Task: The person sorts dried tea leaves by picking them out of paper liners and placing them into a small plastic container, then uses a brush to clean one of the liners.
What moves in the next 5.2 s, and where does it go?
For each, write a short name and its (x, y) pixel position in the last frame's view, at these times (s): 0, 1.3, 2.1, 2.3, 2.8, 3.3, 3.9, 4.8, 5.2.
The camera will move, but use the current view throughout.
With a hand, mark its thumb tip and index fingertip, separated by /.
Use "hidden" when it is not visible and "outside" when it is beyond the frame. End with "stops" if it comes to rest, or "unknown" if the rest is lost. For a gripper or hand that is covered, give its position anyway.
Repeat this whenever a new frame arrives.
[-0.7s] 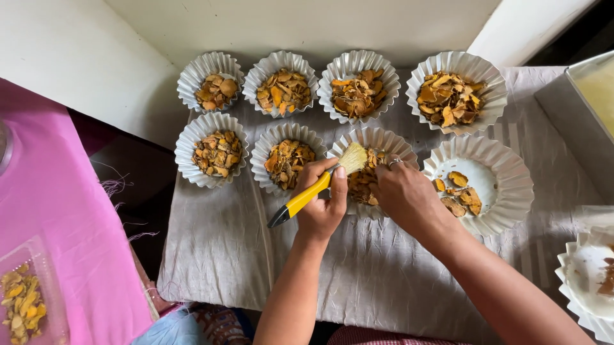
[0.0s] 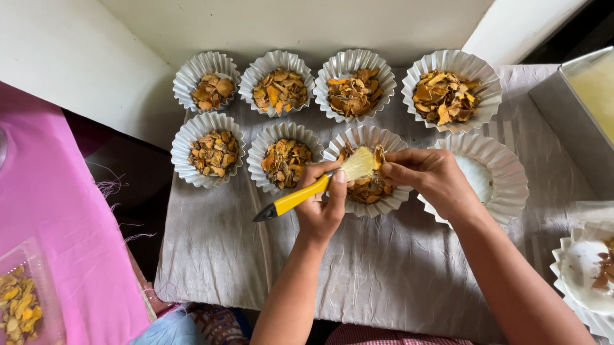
dried orange-brown slice: hidden hidden hidden hidden hidden (383, 161) (442, 168) hidden hidden
pinch of dried orange-brown slices: hidden hidden hidden hidden hidden hidden hidden (373, 163) (389, 152)
right hand: (384, 168)/(382, 160) (377, 172)/(379, 165) (464, 183)/(457, 161) (437, 174)/(433, 151) (364, 174)/(370, 172) (390, 155)/(387, 150) (456, 175)/(452, 162) (377, 168)/(374, 161) (391, 145)/(388, 139)

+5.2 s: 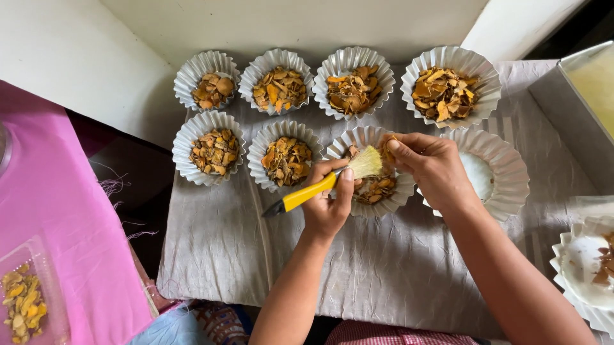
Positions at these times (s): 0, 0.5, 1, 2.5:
yellow-handled brush: (324, 183) (309, 178) stops
left hand: (349, 174)/(348, 163) (334, 168)/(330, 158) stops
right hand: (389, 141)/(386, 135) (452, 176)/(455, 165) (369, 182)/(373, 175) (378, 196)/(380, 165)

